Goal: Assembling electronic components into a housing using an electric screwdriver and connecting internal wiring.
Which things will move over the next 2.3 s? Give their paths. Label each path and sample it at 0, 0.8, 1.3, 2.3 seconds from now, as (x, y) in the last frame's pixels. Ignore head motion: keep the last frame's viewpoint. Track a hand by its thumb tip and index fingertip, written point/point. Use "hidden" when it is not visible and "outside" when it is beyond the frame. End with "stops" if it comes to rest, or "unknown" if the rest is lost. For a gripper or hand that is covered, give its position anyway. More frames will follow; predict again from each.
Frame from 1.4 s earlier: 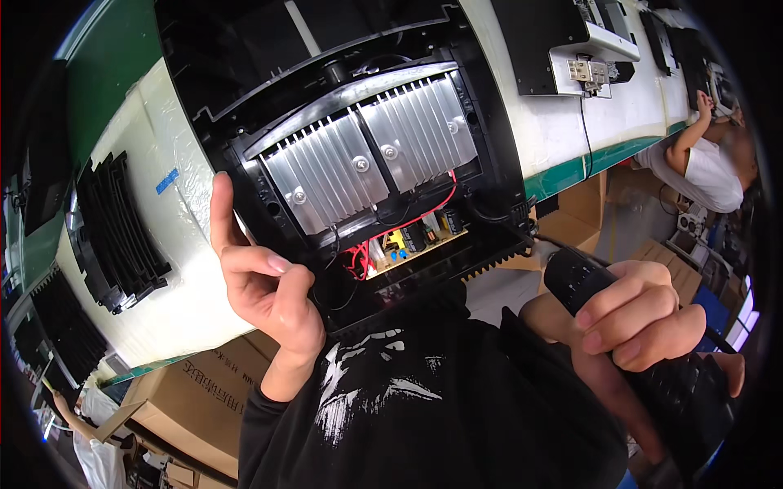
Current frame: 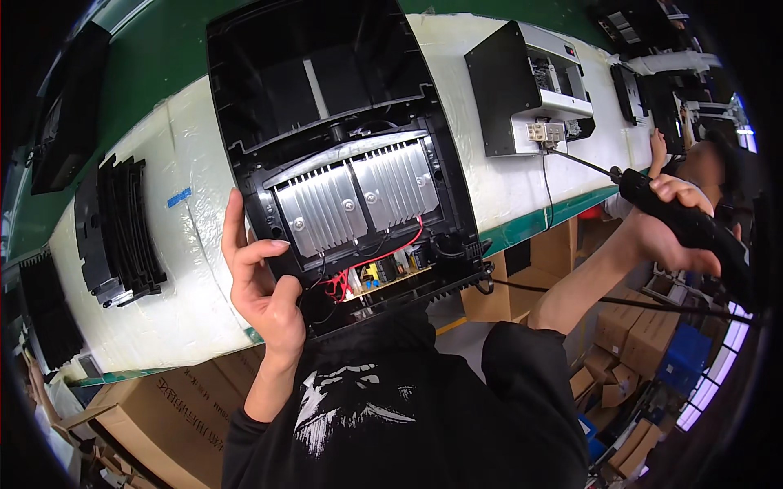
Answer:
black electric screwdriver: (675, 218) (674, 114) (649, 178) (380, 433)
left hand: (288, 277)/(284, 250) (296, 271)/(311, 242) (288, 273)/(301, 241) (300, 264)/(312, 247)
right hand: (707, 294)/(685, 199) (718, 116)/(676, 80) unknown

